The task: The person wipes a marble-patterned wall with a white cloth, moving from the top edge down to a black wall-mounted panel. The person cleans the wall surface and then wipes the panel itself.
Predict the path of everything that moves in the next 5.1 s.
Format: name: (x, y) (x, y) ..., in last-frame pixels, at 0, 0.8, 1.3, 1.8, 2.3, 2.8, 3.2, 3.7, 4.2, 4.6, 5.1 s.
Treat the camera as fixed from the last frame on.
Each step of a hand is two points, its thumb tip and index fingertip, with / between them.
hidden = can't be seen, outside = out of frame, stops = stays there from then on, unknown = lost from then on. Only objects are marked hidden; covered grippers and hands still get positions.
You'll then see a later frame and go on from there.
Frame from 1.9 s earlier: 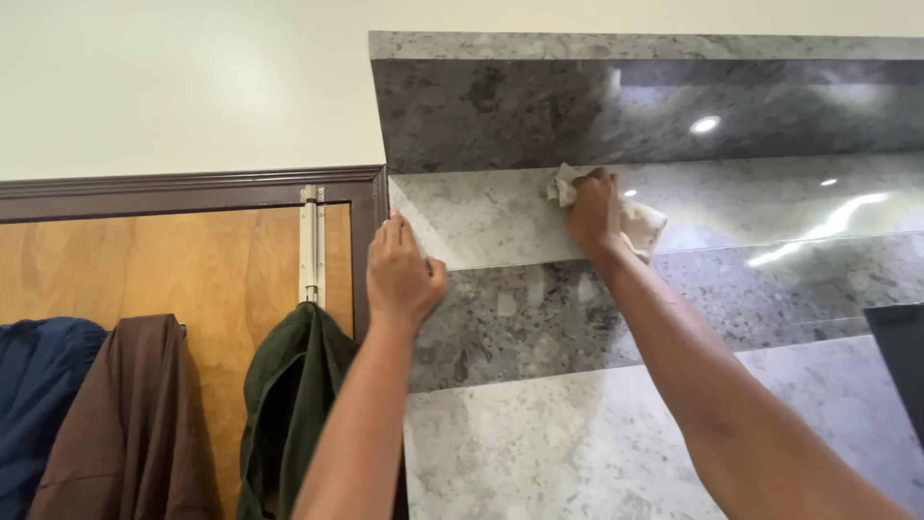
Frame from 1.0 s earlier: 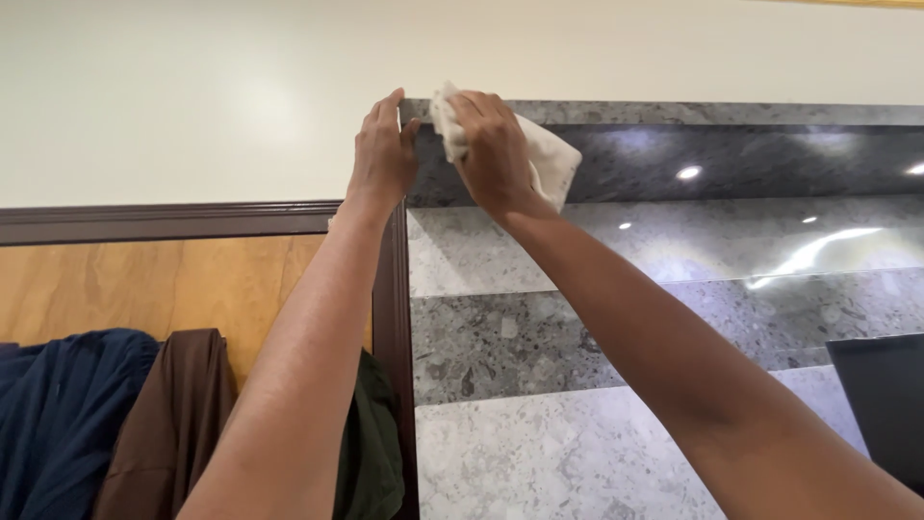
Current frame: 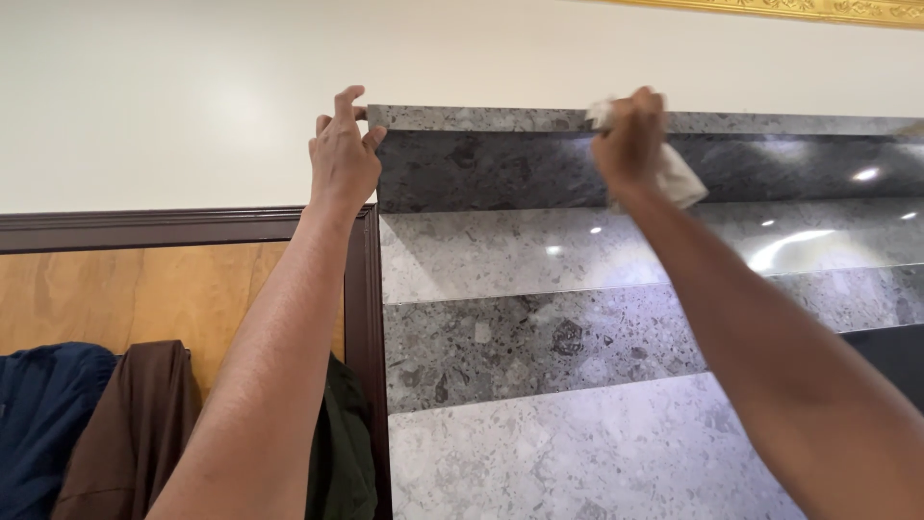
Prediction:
white cloth: (653, 156) (489, 153) (615, 150) (715, 161) (563, 153) (467, 153) (433, 141) (432, 170) (429, 169) (446, 125) (437, 145)
left hand: (374, 132)/(364, 100) (375, 149)/(367, 111) (359, 120)/(350, 101) (334, 117)/(328, 105) (347, 118)/(339, 104) (363, 189)/(341, 153) (411, 250)/(386, 226) (419, 265)/(396, 239) (419, 267)/(393, 239) (417, 269)/(390, 241) (396, 273)/(372, 249)
right hand: (607, 125)/(609, 111) (432, 142)/(422, 117) (571, 129)/(563, 108) (663, 134)/(672, 121) (503, 134)/(500, 117) (411, 139)/(395, 113) (365, 152)/(365, 151) (384, 191)/(392, 197) (383, 201)/(389, 200) (392, 156)/(402, 152) (383, 170)/(388, 164)

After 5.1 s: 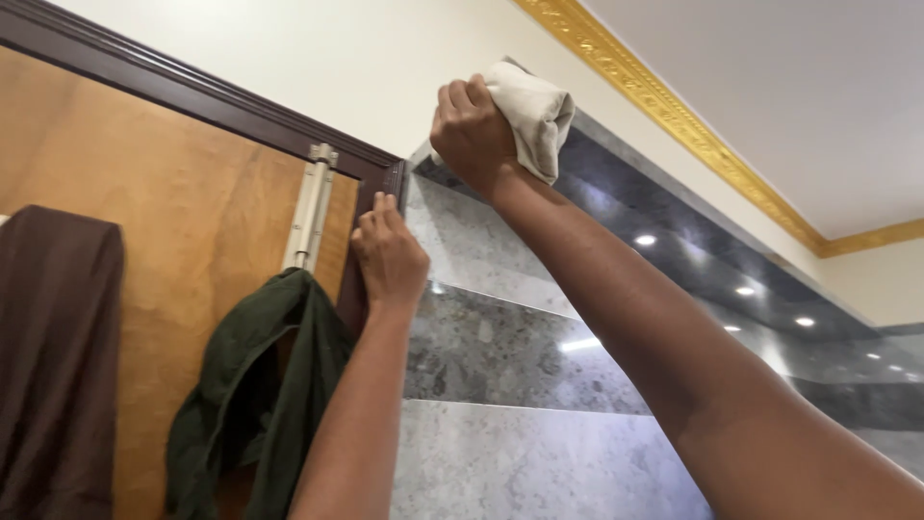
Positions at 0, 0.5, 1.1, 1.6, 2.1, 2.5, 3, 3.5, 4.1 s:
white cloth: (525, 116) (453, 205) (472, 249) (467, 239) (464, 222) (465, 285) (489, 252) (520, 250) (562, 284)
left hand: (402, 232)/(386, 196) (383, 220)/(375, 186) (384, 217)/(386, 185) (379, 223)/(380, 188) (367, 233)/(371, 199) (385, 258)/(384, 224) (381, 270)/(390, 225) (379, 269)/(392, 228) (418, 263)/(404, 243)
right hand: (453, 114)/(460, 111) (394, 193)/(384, 172) (411, 240)/(407, 219) (405, 220)/(399, 203) (399, 194)/(395, 181) (400, 276)/(397, 262) (430, 237)/(424, 211) (465, 240)/(459, 210) (512, 275)/(502, 251)

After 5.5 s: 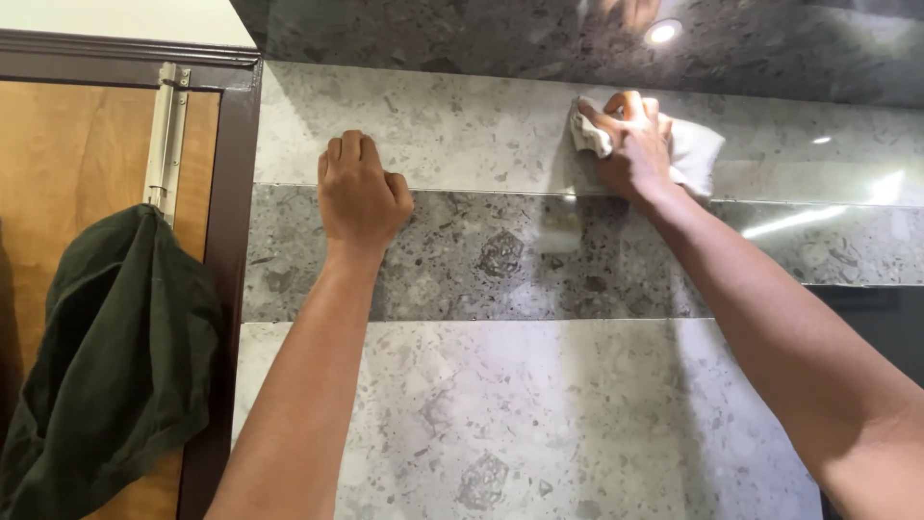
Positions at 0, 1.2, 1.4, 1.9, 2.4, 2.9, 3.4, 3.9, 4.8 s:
white cloth: (661, 147) (676, 215) (687, 168) (692, 166) (687, 128) (671, 148) (698, 170) (687, 186) (633, 284)
left hand: (381, 173)/(369, 152) (565, 193)/(563, 154) (551, 196)/(552, 163) (561, 198)/(563, 160) (559, 191)/(565, 149) (560, 185)/(556, 152) (563, 193)/(559, 154) (563, 204)/(552, 158) (449, 304)/(447, 247)
right hand: (600, 148)/(575, 109) (612, 224)/(597, 206) (623, 153)/(613, 153) (638, 156)/(638, 135) (641, 101)/(640, 93) (649, 132)/(646, 134) (649, 142)/(640, 148) (638, 157)/(629, 173) (567, 272)/(566, 267)

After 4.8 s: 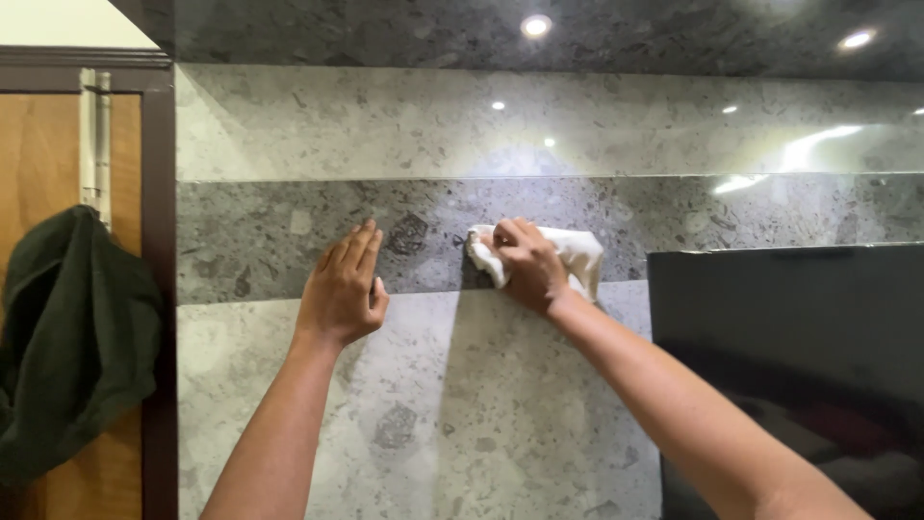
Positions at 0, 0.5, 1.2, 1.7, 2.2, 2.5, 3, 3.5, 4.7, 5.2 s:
white cloth: (546, 254) (519, 261) (516, 263) (515, 268) (516, 265) (515, 262) (518, 264) (518, 255) (439, 237) (414, 241)
left hand: (374, 280)/(370, 229) (322, 280)/(329, 240) (300, 290)/(295, 251) (299, 291)/(294, 249) (297, 289)/(291, 244) (296, 289)/(292, 246) (297, 292)/(295, 249) (291, 281)/(291, 244) (196, 260)/(180, 224) (197, 260)/(182, 224)
right hand: (487, 246)/(487, 241) (467, 249)/(452, 233) (459, 253)/(458, 220) (460, 254)/(461, 221) (460, 252)/(461, 218) (457, 251)/(459, 217) (463, 257)/(463, 221) (462, 248)/(451, 226) (386, 229)/(372, 204) (364, 230)/(345, 209)

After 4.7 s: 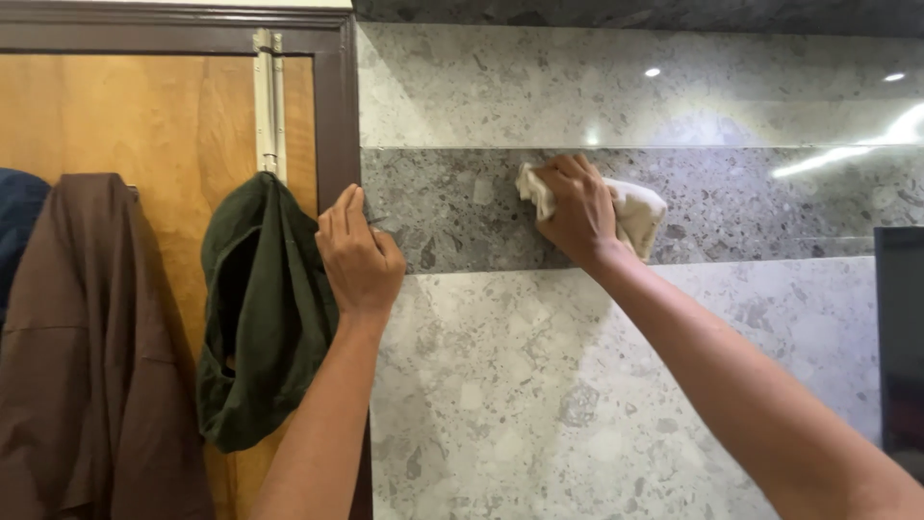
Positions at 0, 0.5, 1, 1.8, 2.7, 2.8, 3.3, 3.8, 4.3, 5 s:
white cloth: (606, 208) (587, 211) (535, 221) (460, 190) (457, 287) (459, 286) (577, 289) (474, 295) (648, 287) (739, 184)
left hand: (371, 229)/(358, 191) (370, 228)/(358, 191) (361, 233)/(360, 196) (358, 235)/(358, 208) (357, 259)/(359, 227) (363, 266)/(358, 231) (392, 286)/(382, 238) (395, 276)/(371, 236) (421, 275)/(433, 244) (587, 240)/(595, 215)
right hand: (542, 201)/(533, 173) (526, 200)/(513, 177) (457, 230)/(457, 218) (391, 187)/(380, 165) (389, 296)/(378, 283) (393, 297)/(380, 284) (502, 286)/(496, 266) (411, 298)/(396, 279) (583, 286)/(570, 266) (677, 157)/(675, 163)

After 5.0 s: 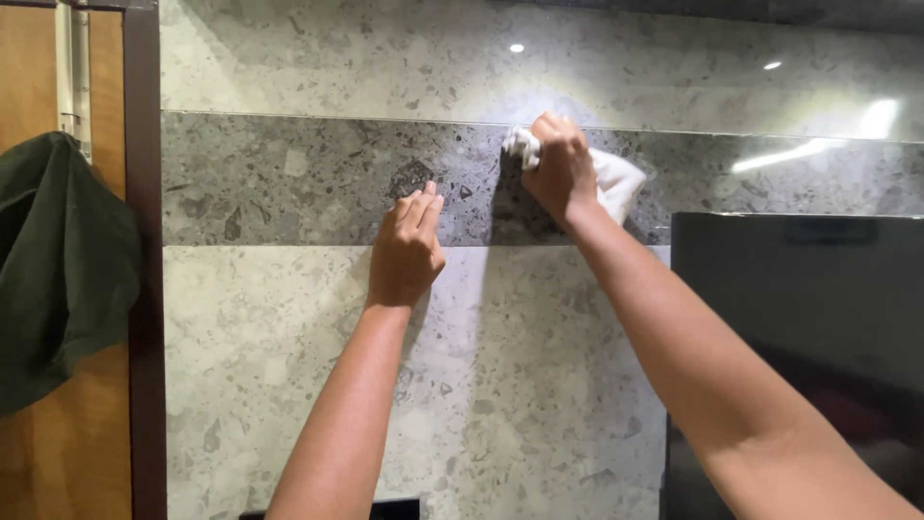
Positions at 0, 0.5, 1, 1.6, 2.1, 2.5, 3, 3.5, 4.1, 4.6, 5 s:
white cloth: (586, 173) (570, 180) (502, 154) (618, 150) (633, 143) (648, 129) (720, 127) (756, 134) (759, 139) (762, 150) (751, 141)
left hand: (424, 224)/(432, 199) (417, 231)/(431, 197) (416, 227)/(430, 200) (414, 231)/(432, 196) (458, 225)/(462, 192) (589, 189)/(588, 154) (605, 160)/(611, 129) (593, 148)/(582, 140) (635, 147)/(600, 154) (624, 149)/(596, 147) (586, 181)/(592, 127)
right hand: (528, 144)/(528, 149) (503, 150)/(512, 149) (440, 144)/(435, 132) (549, 137)/(562, 139) (570, 131)/(568, 138) (584, 120)/(585, 129) (655, 134)/(651, 120) (695, 139)/(691, 134) (698, 142)/(693, 134) (703, 150)/(699, 137) (689, 139)/(687, 132)

